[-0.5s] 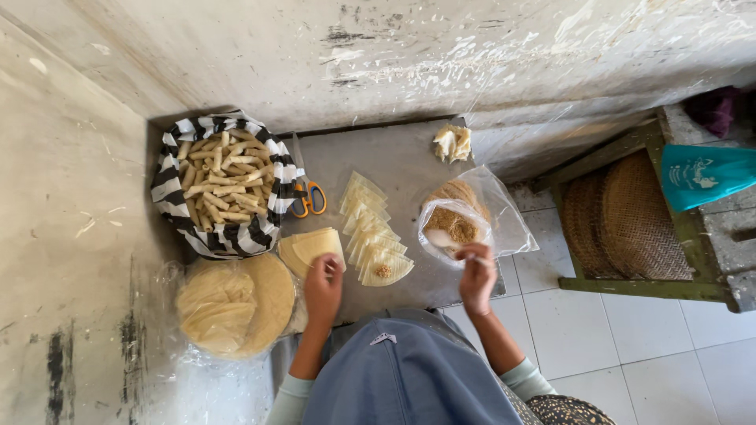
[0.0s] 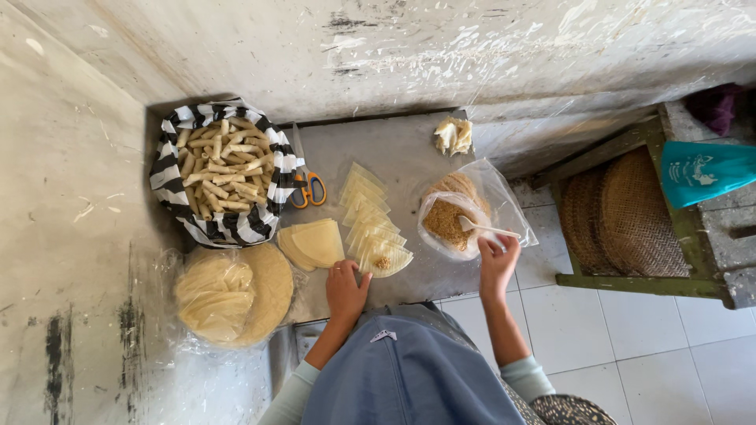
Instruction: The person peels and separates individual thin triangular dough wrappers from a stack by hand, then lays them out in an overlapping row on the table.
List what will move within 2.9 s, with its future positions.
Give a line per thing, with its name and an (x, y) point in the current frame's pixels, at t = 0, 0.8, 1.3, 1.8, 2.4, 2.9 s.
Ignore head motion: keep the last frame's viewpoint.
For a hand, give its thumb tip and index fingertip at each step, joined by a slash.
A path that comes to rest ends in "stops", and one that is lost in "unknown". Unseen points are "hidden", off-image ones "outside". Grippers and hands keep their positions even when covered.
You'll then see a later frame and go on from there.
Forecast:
left hand: (370, 274)/(355, 267) (374, 275)/(365, 271) (380, 282)/(376, 268) (376, 275)/(374, 269) (379, 270)/(369, 262) (376, 268)/(371, 262)
right hand: (485, 240)/(502, 235) (408, 258)/(411, 254) (396, 263)/(399, 259) (389, 272)/(385, 264) (381, 262)/(383, 252) (388, 265)/(386, 258)

